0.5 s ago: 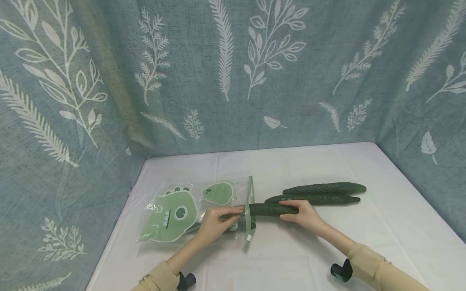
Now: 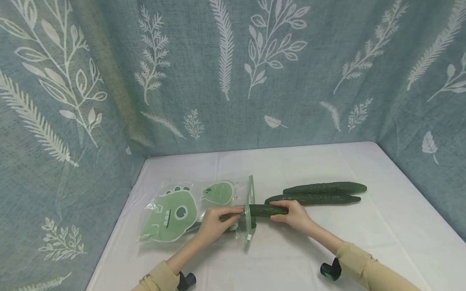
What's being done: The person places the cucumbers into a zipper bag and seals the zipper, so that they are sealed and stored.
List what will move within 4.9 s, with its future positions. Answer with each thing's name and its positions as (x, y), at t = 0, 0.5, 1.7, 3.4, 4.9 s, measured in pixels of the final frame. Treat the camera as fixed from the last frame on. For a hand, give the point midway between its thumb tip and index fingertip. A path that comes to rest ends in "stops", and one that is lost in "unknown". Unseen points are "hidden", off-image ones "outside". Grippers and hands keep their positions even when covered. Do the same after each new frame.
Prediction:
long dark green cucumber: (247, 210) (235, 210) (216, 212) (204, 211) (203, 210)
right hand: (260, 208) (250, 208) (233, 209) (220, 206) (229, 205)

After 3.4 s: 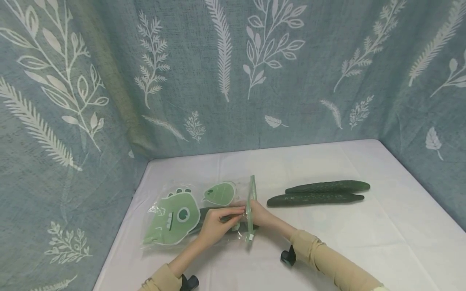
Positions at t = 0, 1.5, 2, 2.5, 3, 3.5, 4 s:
right hand: (223, 207) (231, 206) (241, 204) (249, 204) (261, 201) (273, 197) (288, 193)

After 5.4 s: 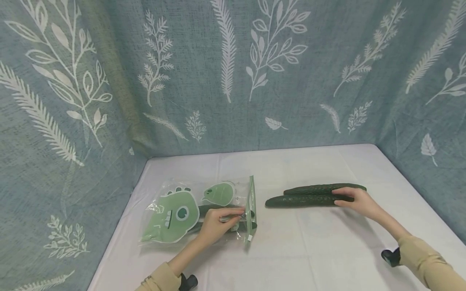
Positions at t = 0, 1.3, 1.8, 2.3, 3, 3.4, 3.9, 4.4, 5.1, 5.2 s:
long dark green cucumber: (312, 200) (312, 207) (312, 207) (312, 207) (308, 202) (304, 201) (297, 202) (286, 203) (270, 200) (268, 200)
right hand: (321, 194) (319, 204) (319, 204) (319, 203) (318, 199) (314, 198) (306, 199) (296, 199) (282, 198) (281, 198)

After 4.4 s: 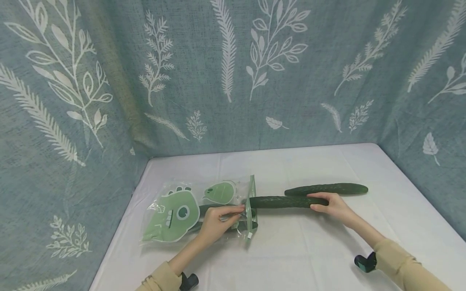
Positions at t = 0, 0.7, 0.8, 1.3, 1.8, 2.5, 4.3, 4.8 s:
long dark green cucumber: (286, 202) (271, 199) (269, 199) (258, 199) (247, 199) (233, 198) (217, 201) (217, 201)
right hand: (297, 199) (282, 198) (281, 197) (272, 197) (263, 196) (247, 196) (225, 191) (228, 195)

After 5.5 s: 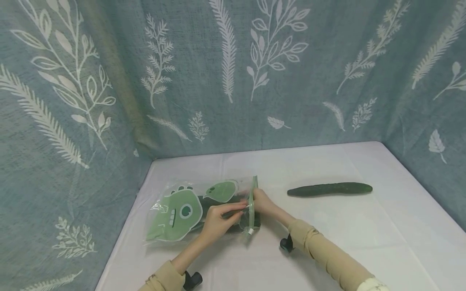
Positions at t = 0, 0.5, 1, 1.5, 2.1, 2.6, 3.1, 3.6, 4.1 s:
right hand: (231, 196) (237, 194) (244, 192) (259, 187) (287, 183) (312, 179) (327, 180) (330, 185) (330, 186)

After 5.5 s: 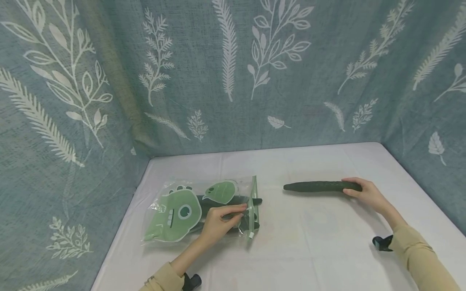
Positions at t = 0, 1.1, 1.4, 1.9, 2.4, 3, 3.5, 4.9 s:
long dark green cucumber: (325, 186) (304, 191) (298, 191) (290, 191) (277, 193) (262, 192) (249, 193) (223, 194)
right hand: (330, 184) (310, 187) (306, 187) (297, 187) (286, 189) (273, 189) (263, 189) (235, 186)

